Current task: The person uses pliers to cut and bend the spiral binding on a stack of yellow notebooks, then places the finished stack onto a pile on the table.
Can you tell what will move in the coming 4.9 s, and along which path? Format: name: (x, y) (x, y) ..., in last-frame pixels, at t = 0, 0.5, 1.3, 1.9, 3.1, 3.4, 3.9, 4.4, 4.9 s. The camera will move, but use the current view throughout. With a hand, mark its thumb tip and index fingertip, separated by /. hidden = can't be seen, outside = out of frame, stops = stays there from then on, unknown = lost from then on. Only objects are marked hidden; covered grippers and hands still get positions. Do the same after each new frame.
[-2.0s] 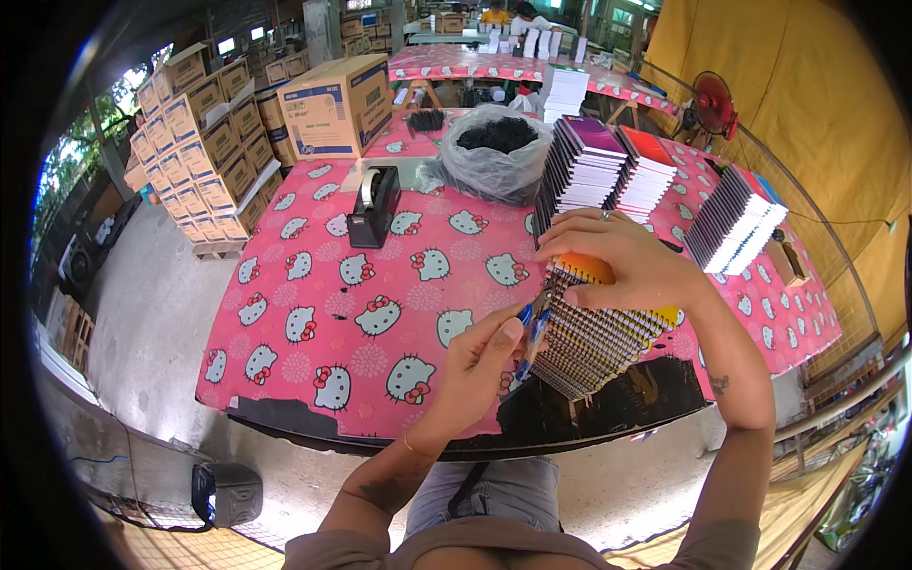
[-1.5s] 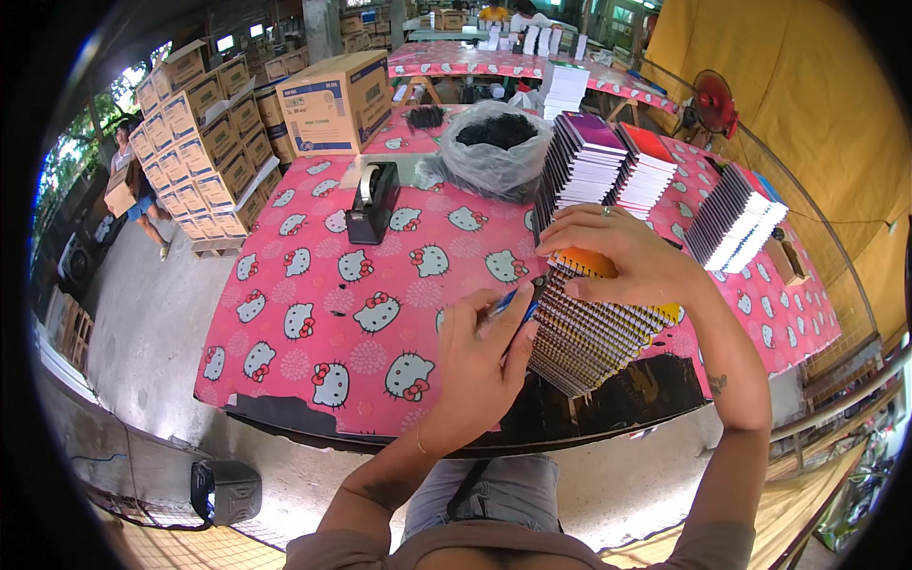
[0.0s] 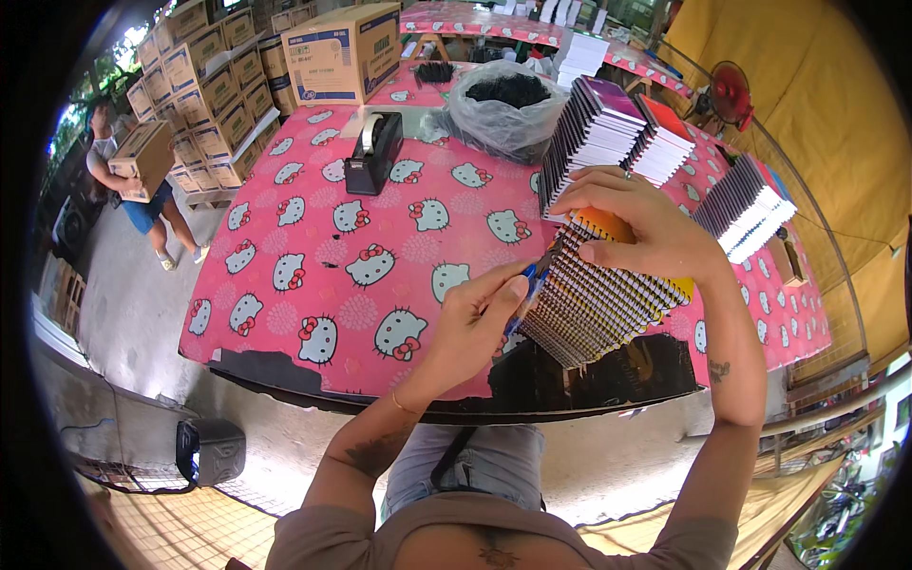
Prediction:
blue-handled pliers: (532, 284) (525, 270) (532, 294) (535, 303) (526, 300) (526, 309) (526, 314) (522, 317) (510, 318)
left hand: (516, 281)/(532, 266) (523, 284)/(528, 252) (508, 288)/(530, 281) (516, 296)/(531, 283) (511, 296)/(523, 287) (507, 301)/(524, 293) (505, 303)/(524, 300) (508, 314)/(521, 305) (500, 309)/(512, 300)

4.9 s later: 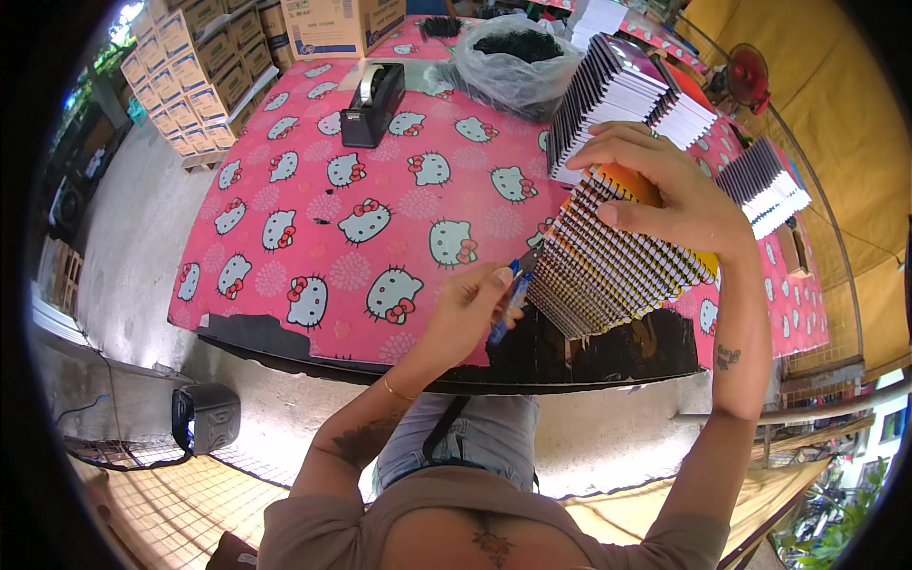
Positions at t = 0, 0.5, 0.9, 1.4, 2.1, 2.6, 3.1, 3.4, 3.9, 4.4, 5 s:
blue-handled pliers: (514, 282) (512, 286) (518, 291) (512, 292) (506, 296) (505, 304) (502, 303) (513, 308) (501, 299) stops
left hand: (504, 272)/(517, 264) (515, 287)/(518, 268) (502, 281)/(517, 280) (498, 281)/(513, 283) (502, 291)/(509, 284) (504, 296)/(511, 286) (501, 299)/(507, 299) (500, 293)/(513, 302) (505, 302)/(503, 292) (502, 304)/(499, 289) (499, 303)/(498, 296)

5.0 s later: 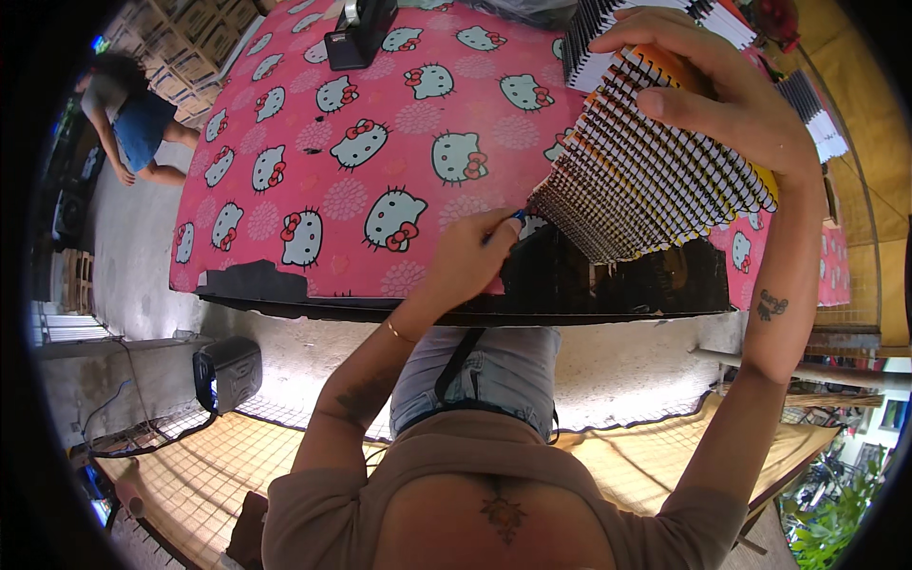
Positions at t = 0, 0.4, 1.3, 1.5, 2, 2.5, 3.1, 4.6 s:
left hand: (511, 223)/(511, 216) (504, 223)/(507, 230) (493, 211)/(506, 228) (491, 215)/(502, 231) (503, 221)/(505, 223) (496, 213)/(503, 226) stops

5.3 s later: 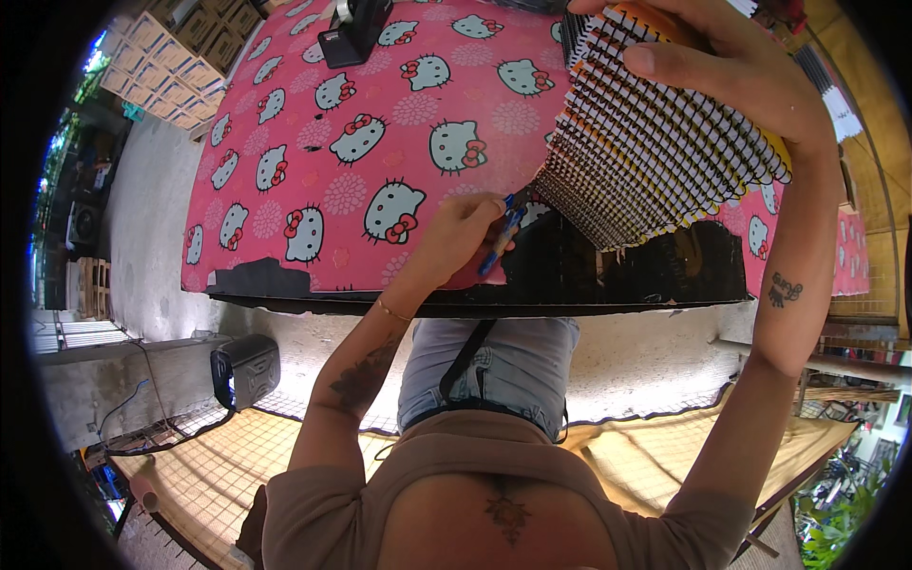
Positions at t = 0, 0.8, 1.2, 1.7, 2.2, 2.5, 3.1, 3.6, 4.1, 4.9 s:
blue-handled pliers: (507, 219) (504, 222) (511, 225) (524, 220) (512, 231) (521, 237) (537, 224) (474, 210) (398, 195) (398, 195)
left hand: (499, 205)/(512, 220) (494, 205)/(508, 217) (496, 200)/(508, 219) (510, 208)/(510, 214) (494, 195)/(498, 212) (494, 192)/(505, 211) (495, 192)/(508, 213) (514, 216)/(507, 210) (501, 238)/(492, 210) (583, 195)/(571, 192)
right hand: (625, 69)/(593, 8) (633, 72)/(596, 10) (626, 67)/(593, 7) (630, 68)/(586, 15) (633, 61)/(588, 13) (640, 62)/(593, 9) (643, 58)/(597, 12) (654, 1)/outside (733, 117)/(709, 105) (674, 171)/(652, 162)

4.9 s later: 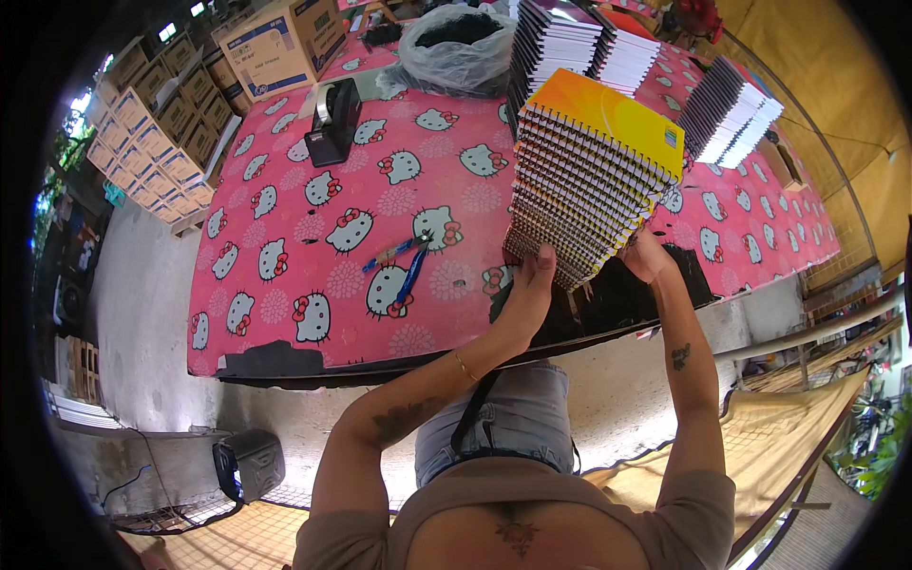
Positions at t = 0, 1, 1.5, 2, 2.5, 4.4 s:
stack of yellow spiral notebooks: (587, 182) (578, 153) (572, 155) (585, 165) (593, 165) (581, 163)
left hand: (545, 248)/(536, 252) (511, 175)/(535, 187) (514, 223)/(522, 221) (466, 158)/(488, 159) (553, 111)/(548, 78) (509, 196)/(513, 181)
right hand: (619, 212)/(601, 210) (599, 222)/(598, 206) (599, 225)/(595, 209) (599, 253)/(607, 234) (652, 148)/(682, 109) (616, 235)/(629, 197)

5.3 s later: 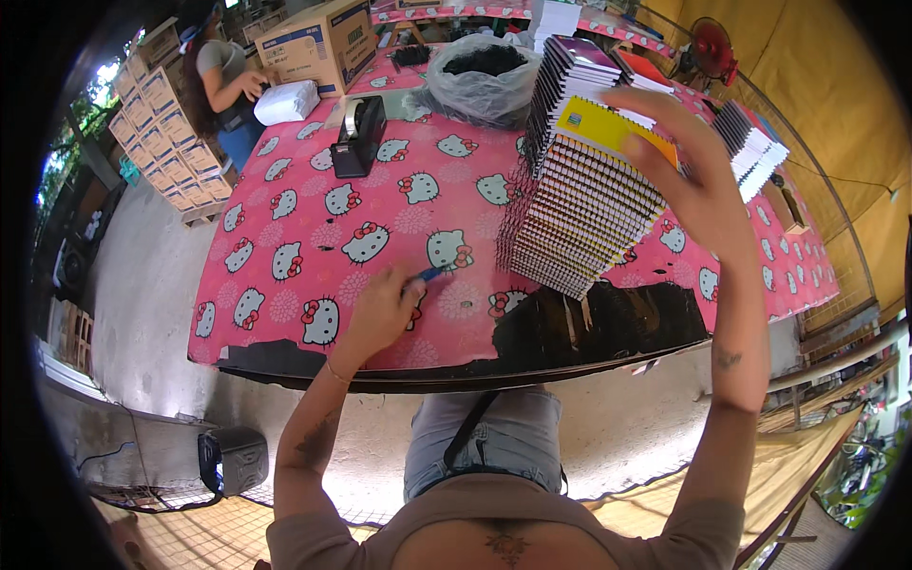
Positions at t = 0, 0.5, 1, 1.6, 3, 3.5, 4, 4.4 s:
blue-handled pliers: (423, 279) (505, 230) (544, 197) (559, 224) (547, 215) (548, 225) (535, 223) (529, 237)
left hand: (424, 291)/(412, 263) (526, 227)/(544, 212) (546, 177)/(565, 188) (563, 204)/(576, 204) (546, 192)/(565, 205) (550, 205)/(566, 219) (548, 197)/(561, 213) (537, 211)/(553, 217)
right hand: (643, 141)/(624, 99) (537, 137)/(534, 131) (542, 132)/(541, 125) (539, 123)/(536, 119) (519, 147)/(536, 134) (524, 137)/(535, 131) (533, 150)/(539, 139) (503, 136)/(518, 127)

